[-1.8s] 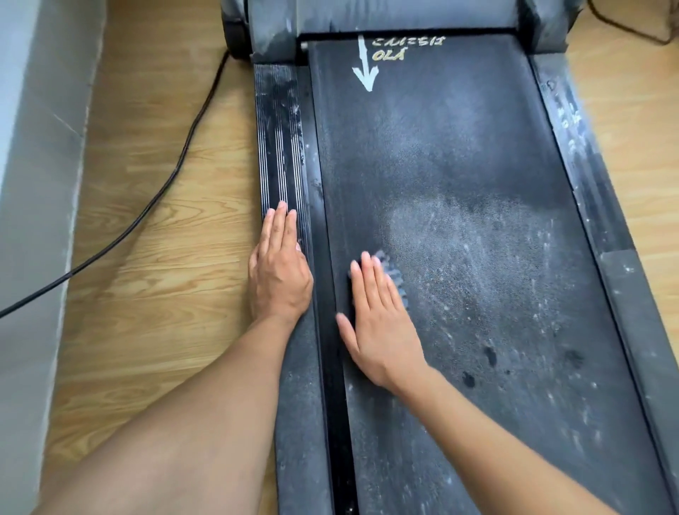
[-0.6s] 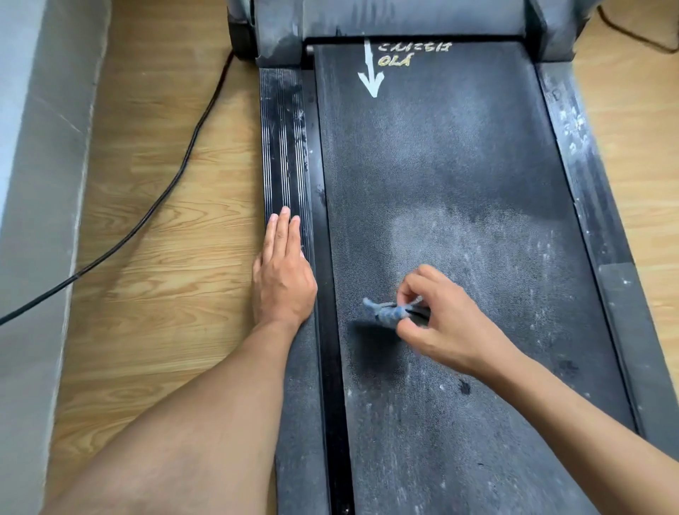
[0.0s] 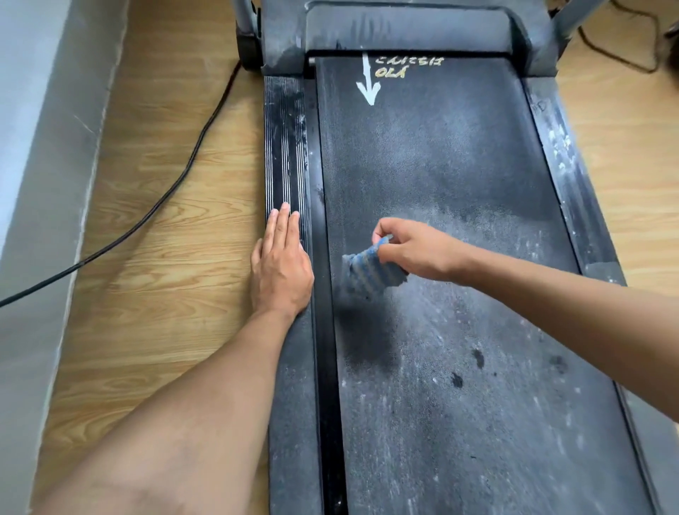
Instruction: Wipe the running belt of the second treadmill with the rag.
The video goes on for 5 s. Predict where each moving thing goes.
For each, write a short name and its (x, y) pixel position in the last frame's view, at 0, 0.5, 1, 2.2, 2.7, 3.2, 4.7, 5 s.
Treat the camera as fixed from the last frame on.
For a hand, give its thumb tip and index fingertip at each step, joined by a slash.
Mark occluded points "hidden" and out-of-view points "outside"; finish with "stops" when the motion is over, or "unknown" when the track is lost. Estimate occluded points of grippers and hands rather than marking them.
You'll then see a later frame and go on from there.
blue-grey striped rag: (375, 271) (377, 292) (400, 311) (428, 355) (412, 202) (395, 199) (443, 186) (495, 310)
left hand: (295, 246)/(292, 213) (344, 252)/(353, 239) (387, 324)/(392, 335) (318, 267)/(297, 230) stops
right hand: (381, 250)/(379, 253) (379, 277)/(375, 274) (391, 279)/(385, 278) (381, 420)/(397, 355) (353, 240)/(387, 196) (331, 235)/(366, 191) (376, 203)/(417, 172) (428, 348)/(463, 299)

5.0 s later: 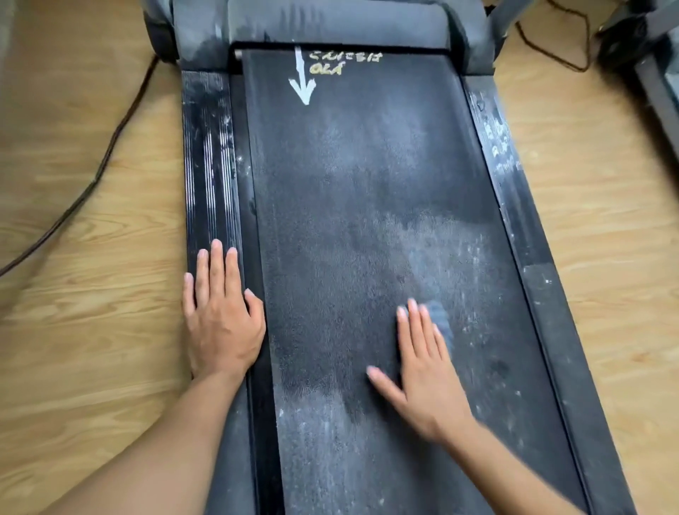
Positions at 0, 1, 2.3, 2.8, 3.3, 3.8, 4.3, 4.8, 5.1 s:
blue-grey striped rag: (435, 322) (427, 259) (483, 332) (476, 281) (471, 198) (496, 252) (523, 329) (481, 202) (526, 324)
right hand: (369, 367)/(405, 311) (359, 290)/(398, 244) (412, 359)/(450, 313) (413, 316)/(447, 269) (408, 220)/(441, 187) (428, 275)/(463, 233) (476, 378)/(492, 318) (423, 225)/(450, 188) (473, 367)/(491, 313)

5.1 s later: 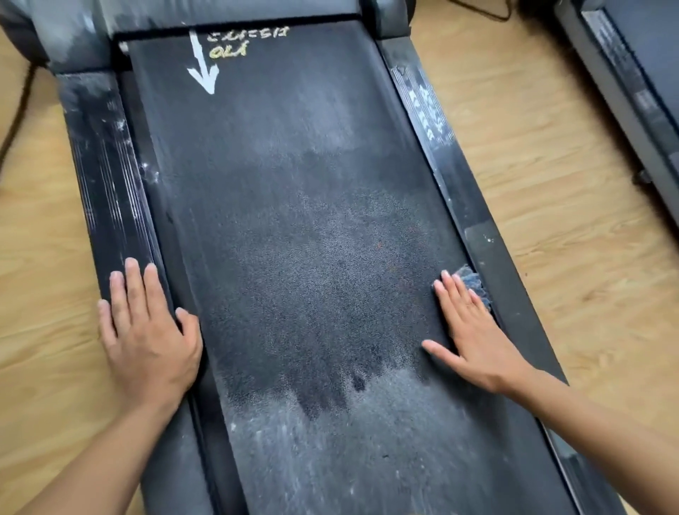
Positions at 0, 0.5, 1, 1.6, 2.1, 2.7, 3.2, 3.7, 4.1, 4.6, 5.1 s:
blue-grey striped rag: (469, 287) (410, 131) (477, 302) (415, 192) (424, 117) (366, 160) (398, 146) (214, 202) (405, 173) (232, 202) (371, 213)
left hand: (175, 311)/(141, 269) (178, 310)/(143, 267) (176, 309)/(141, 267) (182, 307)/(145, 270) (174, 305)/(143, 271) (175, 306)/(143, 269) (174, 307)/(137, 270) (178, 309)/(140, 268) (174, 308)/(136, 270) (164, 310)/(136, 269) (157, 311)/(130, 277)
right hand: (424, 340)/(437, 282) (354, 165)/(382, 125) (422, 351)/(444, 299) (406, 203)/(401, 169) (437, 121)/(438, 114) (365, 163)/(372, 144) (343, 149)/(390, 128) (186, 248)/(185, 198) (379, 194)/(403, 159) (189, 249)/(206, 191) (339, 253)/(353, 200)

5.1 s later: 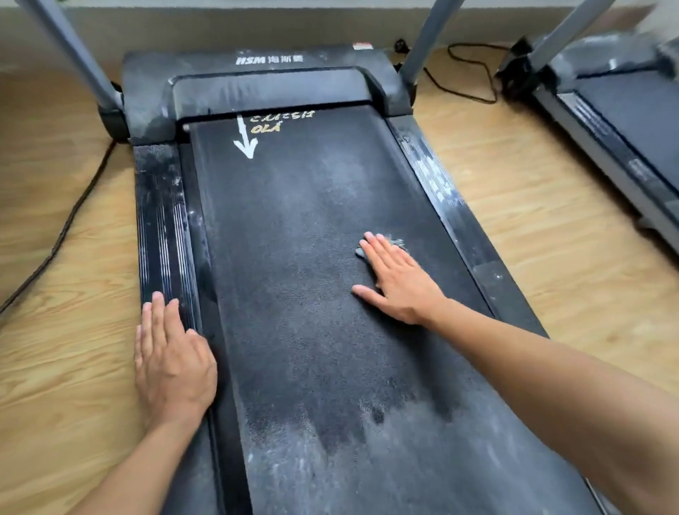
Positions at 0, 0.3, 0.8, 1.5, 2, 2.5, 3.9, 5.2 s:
blue-grey striped rag: (384, 250) (438, 253) (251, 302) (449, 270) (252, 334) (459, 293) (467, 346) (295, 375)
left hand: (188, 334)/(168, 304) (186, 336)/(166, 305) (175, 335)/(161, 303) (187, 333)/(166, 299) (176, 334)/(167, 299) (177, 345)/(171, 300) (187, 344)/(180, 304) (224, 316)/(228, 330)
right hand: (356, 285)/(368, 239) (389, 269)/(425, 238) (213, 361)/(226, 304) (398, 290)/(431, 252) (235, 406)/(223, 344) (424, 323)/(435, 278) (406, 376)/(441, 323) (293, 382)/(311, 376)

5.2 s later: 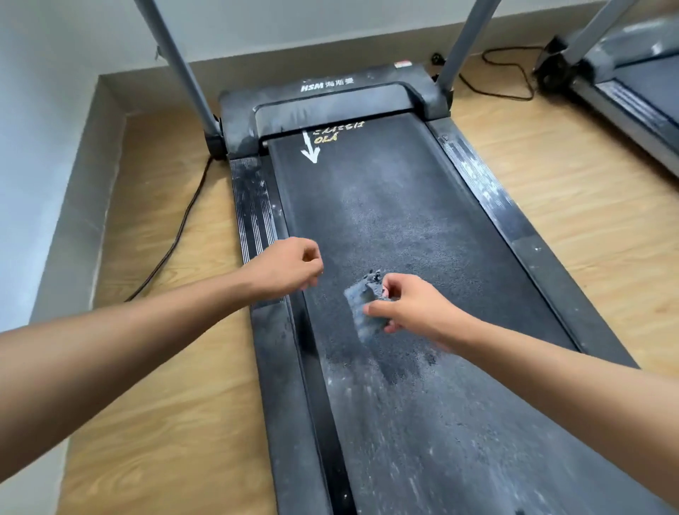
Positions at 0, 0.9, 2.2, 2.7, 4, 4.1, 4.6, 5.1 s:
blue-grey striped rag: (367, 306) (473, 339) (436, 331) (409, 343) (405, 335) (396, 325) (388, 315) (390, 311)
left hand: (314, 266)/(316, 276) (465, 319)/(453, 337) (437, 284)/(399, 298) (404, 342)/(400, 312) (398, 304)/(418, 301) (392, 293)/(416, 293) (375, 290)/(380, 282) (376, 303)/(365, 246)
right hand: (366, 311)/(379, 306) (465, 365)/(457, 353) (425, 334)/(460, 337) (448, 311)/(447, 315) (459, 305)/(395, 341) (462, 299)/(402, 334) (434, 332)/(466, 327) (442, 330)/(443, 303)

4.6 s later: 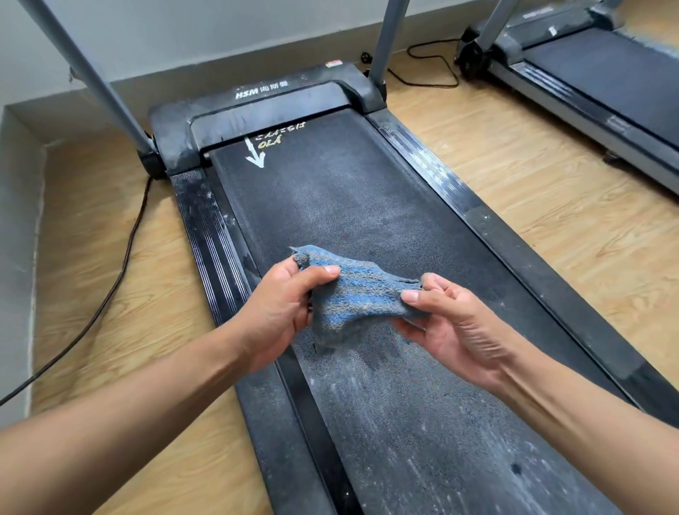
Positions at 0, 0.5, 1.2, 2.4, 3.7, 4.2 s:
blue-grey striped rag: (355, 295) (357, 292) (370, 285) (370, 297) (338, 346) (314, 324)
left hand: (338, 273)/(343, 267) (342, 287)/(322, 233) (337, 254)/(338, 278) (373, 298)/(353, 286) (282, 347)/(284, 313) (276, 346)/(271, 305)
right hand: (402, 302)/(431, 292) (409, 300)/(406, 274) (428, 280)/(439, 270) (375, 322)/(377, 310) (318, 374)/(330, 329) (302, 352)/(297, 318)

